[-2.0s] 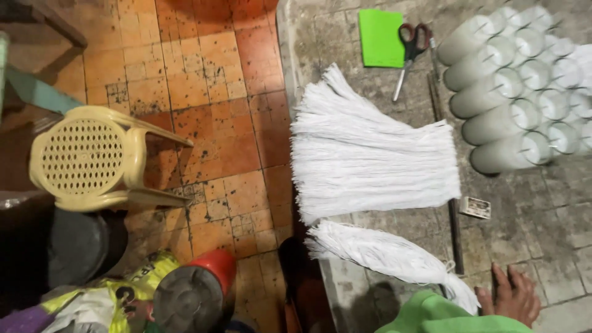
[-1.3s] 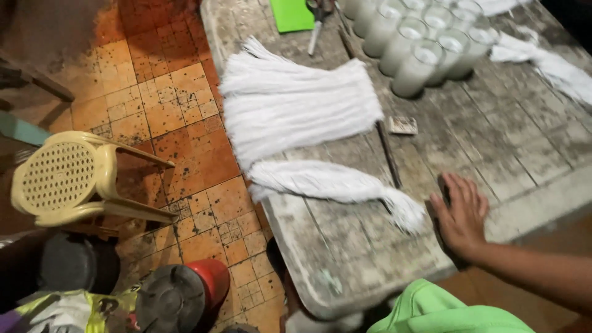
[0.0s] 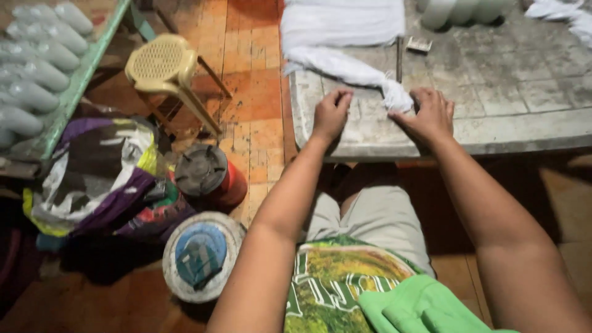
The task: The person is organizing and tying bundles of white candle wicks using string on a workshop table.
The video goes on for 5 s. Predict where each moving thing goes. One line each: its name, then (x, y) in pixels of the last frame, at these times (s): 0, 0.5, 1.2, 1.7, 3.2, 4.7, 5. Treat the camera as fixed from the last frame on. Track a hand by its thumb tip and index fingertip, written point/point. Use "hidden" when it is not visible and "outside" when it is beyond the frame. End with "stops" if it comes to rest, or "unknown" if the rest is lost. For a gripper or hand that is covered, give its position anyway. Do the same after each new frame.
knotted bundle of white wicks: (350, 70) (350, 70) (343, 96) (356, 96) (358, 96) (357, 82) (367, 84)
left hand: (347, 94)/(349, 92) (338, 91)/(343, 88) (346, 107)/(346, 90) (305, 87)/(305, 73) (390, 101)/(389, 92) (394, 85)/(397, 75) (462, 147)/(471, 128)
right hand: (390, 112)/(412, 91) (391, 112)/(411, 89) (381, 135)/(378, 114) (412, 113)/(417, 103) (430, 114)/(430, 109) (574, 170)/(565, 166) (444, 154)/(443, 152)

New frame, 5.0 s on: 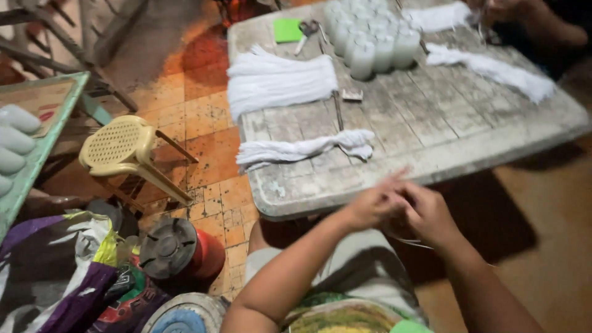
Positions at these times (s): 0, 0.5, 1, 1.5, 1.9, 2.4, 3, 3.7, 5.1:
thin white wick strands: (407, 240) (345, 172) (347, 169) (353, 168) (350, 167) (341, 166) (353, 167) (341, 174) (338, 161)
left hand: (405, 196)/(409, 176) (303, 172)/(300, 175) (268, 173)/(268, 177) (284, 174)/(282, 176) (276, 169)/(275, 176) (265, 172)/(258, 175) (270, 177)/(264, 176) (341, 175)/(340, 169) (336, 162)/(333, 157)
right hand: (394, 201)/(392, 200) (392, 157)/(394, 157) (414, 144)/(421, 149) (412, 144)/(419, 149) (410, 144)/(416, 149) (403, 149)/(407, 154) (432, 149)/(442, 134) (340, 173)/(358, 143) (344, 157)/(344, 159)

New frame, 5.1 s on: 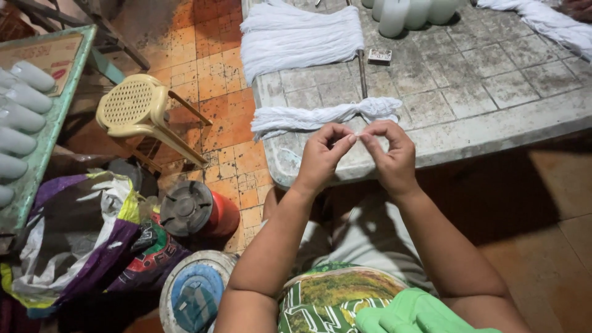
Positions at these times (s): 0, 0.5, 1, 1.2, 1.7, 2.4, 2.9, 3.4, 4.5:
knotted bundle of white wicks: (327, 115) (327, 115) (325, 112) (325, 111) (323, 111) (320, 104) stops
thin white wick strands: (358, 136) (377, 122) (461, 157) (408, 136) (434, 147) (425, 117) (375, 135) (379, 136) (370, 129)
left hand: (356, 137)/(353, 132) (367, 126)/(367, 120) (359, 108)/(360, 101) (358, 108)/(360, 102) (356, 109)/(359, 102) (396, 94)/(405, 84) (365, 116)/(364, 112) (337, 124)/(334, 130) (277, 138)/(278, 142)
right hand: (365, 132)/(365, 135) (390, 95)/(396, 104) (402, 103)/(402, 98) (394, 98)/(396, 95) (407, 84)/(406, 82) (422, 112)/(422, 111) (370, 112)/(370, 115) (379, 105)/(381, 106) (440, 99)/(441, 105)

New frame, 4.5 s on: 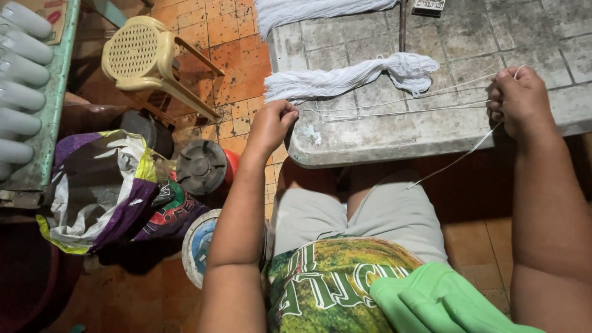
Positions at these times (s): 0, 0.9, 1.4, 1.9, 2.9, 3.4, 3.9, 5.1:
thin white wick strands: (407, 106) (412, 105) (413, 104) (430, 106) (416, 111) (409, 111) (396, 114) (410, 128)
left hand: (295, 113)/(296, 117) (311, 103)/(309, 107) (318, 97)/(313, 105) (314, 94)/(311, 97) (332, 111)/(319, 118) (315, 112)/(314, 110) (302, 118)/(298, 124) (328, 111)/(326, 103)
right hand: (502, 71)/(502, 78) (502, 69)/(504, 76) (501, 69)/(500, 78) (557, 77)/(534, 83) (480, 81)/(485, 90) (499, 78)/(509, 83) (477, 90)/(482, 90) (473, 94)/(474, 93)

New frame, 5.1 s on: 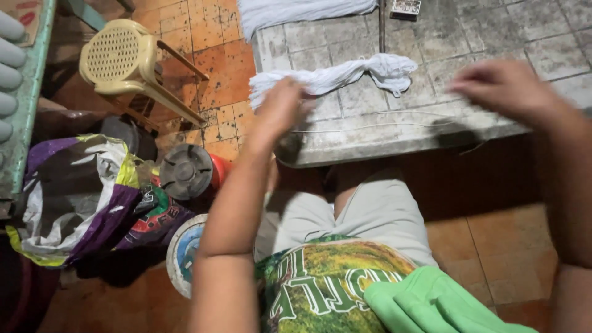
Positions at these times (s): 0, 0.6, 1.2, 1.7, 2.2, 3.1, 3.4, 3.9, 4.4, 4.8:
thin white wick strands: (393, 124) (373, 119) (371, 119) (466, 84) (375, 129) (369, 137) (371, 107) (365, 98) (375, 98) (380, 110)
left hand: (314, 108)/(311, 100) (288, 115)/(290, 114) (290, 125)/(284, 130) (294, 132)/(285, 120) (346, 94)/(341, 86) (374, 105)/(375, 98) (358, 92)/(355, 83) (357, 98)/(356, 93) (358, 93)/(357, 87) (374, 94)/(374, 92)
right hand: (450, 90)/(451, 89) (430, 85)/(437, 89) (432, 87)/(436, 89) (498, 60)/(522, 60) (405, 86)/(441, 101) (358, 102)/(359, 104) (369, 95)/(369, 95) (366, 91)/(371, 86) (390, 81)/(386, 91) (390, 89)/(383, 96)

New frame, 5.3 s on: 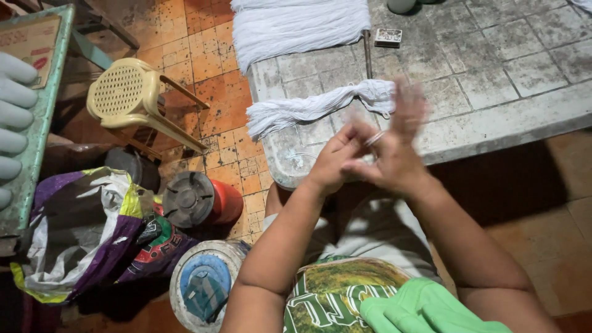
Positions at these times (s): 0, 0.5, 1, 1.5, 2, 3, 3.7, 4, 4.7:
thin white wick strands: (372, 140) (445, 127) (457, 138) (447, 133) (502, 128) (401, 144) (395, 146) (395, 146) (401, 140)
left hand: (365, 132)/(373, 134) (359, 117)/(363, 111) (349, 109)/(350, 100) (348, 106)/(349, 101) (351, 101)/(349, 89) (376, 113)/(376, 110) (370, 111)/(371, 111) (373, 117)/(370, 113) (326, 134)/(330, 131)
right hand: (335, 162)/(342, 117) outside (388, 98)/(394, 91) (451, 67)/(443, 75) (588, 57)/(574, 53) (386, 113)/(385, 119) (373, 118)/(378, 115) (378, 113)/(381, 114) (432, 100)/(436, 102)

